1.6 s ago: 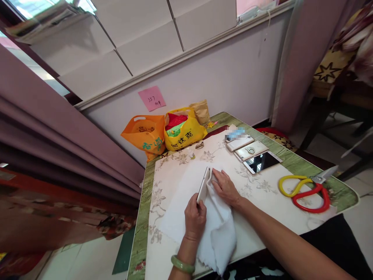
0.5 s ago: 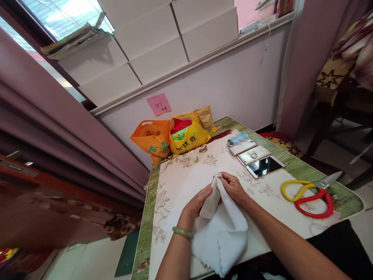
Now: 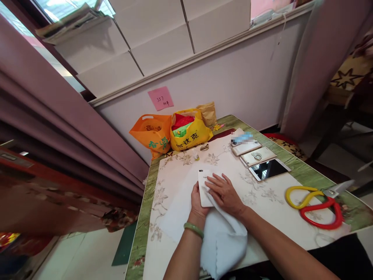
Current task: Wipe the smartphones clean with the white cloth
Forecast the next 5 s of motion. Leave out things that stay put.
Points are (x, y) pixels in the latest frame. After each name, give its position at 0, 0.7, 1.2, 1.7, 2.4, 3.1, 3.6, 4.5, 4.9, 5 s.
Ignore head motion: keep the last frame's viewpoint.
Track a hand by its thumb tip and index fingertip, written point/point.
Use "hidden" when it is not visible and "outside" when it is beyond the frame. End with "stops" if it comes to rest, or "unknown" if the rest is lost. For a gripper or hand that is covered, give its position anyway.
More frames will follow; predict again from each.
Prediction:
white cloth: (220, 235) (218, 237) (213, 231) stops
small spray bottle: (197, 157) (197, 157) (197, 157) (197, 157) (195, 157) (210, 174) (218, 189) stops
left hand: (201, 180)/(208, 177) (197, 180)/(207, 175) (199, 180)/(208, 174) (195, 180)/(205, 174) (192, 180)/(204, 175) (195, 178)/(204, 172) (198, 180)/(206, 175) stops
right hand: (212, 191)/(205, 182) (214, 199)/(204, 189) (211, 183)/(203, 173) (242, 197)/(236, 192) (191, 158)/(196, 149) (206, 180)/(204, 166) (216, 194)/(212, 179) (221, 192)/(218, 179) stops

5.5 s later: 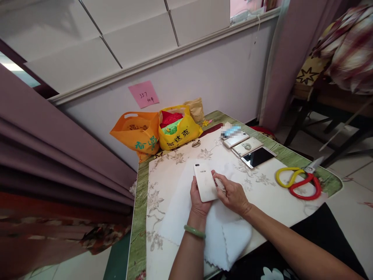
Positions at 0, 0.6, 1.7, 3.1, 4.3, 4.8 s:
white smartphone: (205, 181) (205, 182) (204, 183) (210, 188) stops
white cloth: (219, 227) (219, 227) (219, 227) (235, 219) (230, 220) (232, 222)
small spray bottle: (220, 184) (219, 185) (194, 146) stops
left hand: (197, 176)/(209, 170) (198, 176)/(209, 170) (196, 176)/(207, 171) (200, 182)/(211, 176) (205, 180)/(213, 175) (205, 179)/(215, 176)
right hand: (218, 188)/(213, 175) (218, 189)/(213, 176) (194, 149)/(196, 146) (249, 176)/(247, 178) (218, 184)/(209, 173) (219, 190)/(210, 177)

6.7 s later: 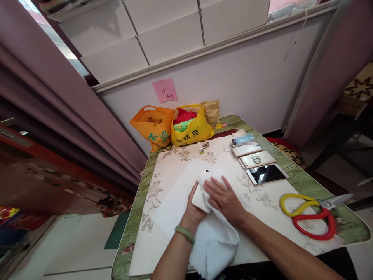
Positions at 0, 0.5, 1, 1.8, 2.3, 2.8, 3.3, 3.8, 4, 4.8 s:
white cloth: (213, 233) (213, 236) (212, 239) (210, 217) (209, 231) (206, 239) (211, 228) (209, 243) (208, 243) (209, 235)
right hand: (211, 200)/(204, 186) (209, 206)/(200, 193) (207, 213)/(196, 201) (223, 180)/(219, 172) (210, 198)/(201, 188) (213, 216)/(205, 206) (198, 192)/(200, 176) (204, 215)/(203, 191) (206, 225)/(204, 199) (210, 201)/(209, 200)

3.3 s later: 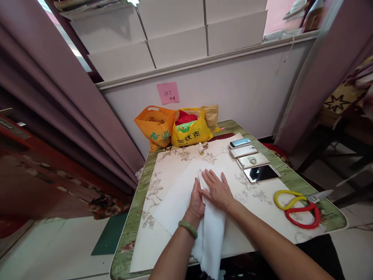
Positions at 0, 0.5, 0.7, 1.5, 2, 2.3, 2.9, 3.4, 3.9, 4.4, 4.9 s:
white cloth: (212, 222) (212, 235) (211, 234) (211, 227) (219, 220) (216, 228) (215, 228) (217, 229) (215, 229) (218, 229) (217, 231)
right hand: (200, 189)/(202, 173) (205, 210)/(205, 187) (209, 218)/(206, 194) (211, 196)/(211, 195) (252, 178)/(252, 181) (214, 188)/(211, 184) (199, 199)/(196, 182) (204, 185)/(208, 170) (193, 190)/(194, 177) (204, 183)/(211, 169) (194, 194)/(194, 178)

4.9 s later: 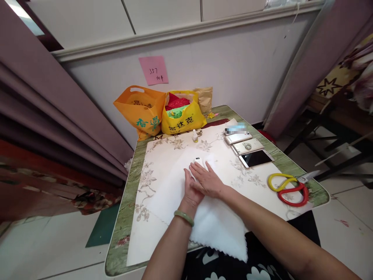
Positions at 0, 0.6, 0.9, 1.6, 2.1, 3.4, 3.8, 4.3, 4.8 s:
white smartphone: (199, 169) (203, 174) (199, 168) (205, 177) (203, 179) (199, 175) stops
white cloth: (214, 218) (213, 221) (211, 217) (213, 212) (212, 213) (207, 207) (211, 203) (207, 195) (207, 206)
left hand: (188, 168)/(200, 163) (188, 168)/(203, 163) (189, 168)/(201, 164) (205, 172)/(202, 164) (197, 178)/(193, 169) (198, 201)/(198, 185) (200, 205)/(197, 185) stops
right hand: (190, 184)/(189, 168) (203, 191)/(207, 169) (192, 186)/(190, 168) (215, 171)/(214, 166) (229, 164)/(227, 164) (197, 171)/(196, 159) (202, 174)/(196, 172) (201, 175)/(195, 162) (202, 172)/(196, 165)

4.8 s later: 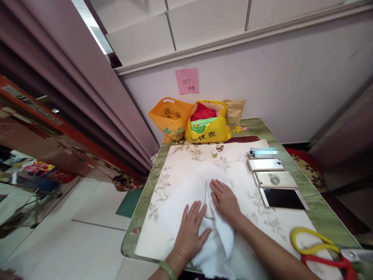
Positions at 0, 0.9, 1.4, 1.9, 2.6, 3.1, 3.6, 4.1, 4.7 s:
white cloth: (211, 232) (212, 241) (213, 240) (212, 232) (211, 230) (212, 236) (209, 239) (207, 225) (210, 225)
left hand: (207, 228)/(207, 208) (205, 230)/(211, 217) (204, 229)/(211, 217) (201, 228)/(211, 218) (202, 227)/(211, 217) (203, 229)/(211, 217) (200, 230)/(208, 221) (201, 225)/(207, 220) (200, 224)/(206, 216)
right hand: (214, 193)/(209, 183) (215, 213)/(207, 203) (220, 218)/(212, 205) (217, 189)/(215, 179) (217, 189)/(214, 179) (215, 219)/(206, 208) (208, 216)/(200, 205) (208, 189)/(204, 180) (215, 189)/(214, 178)

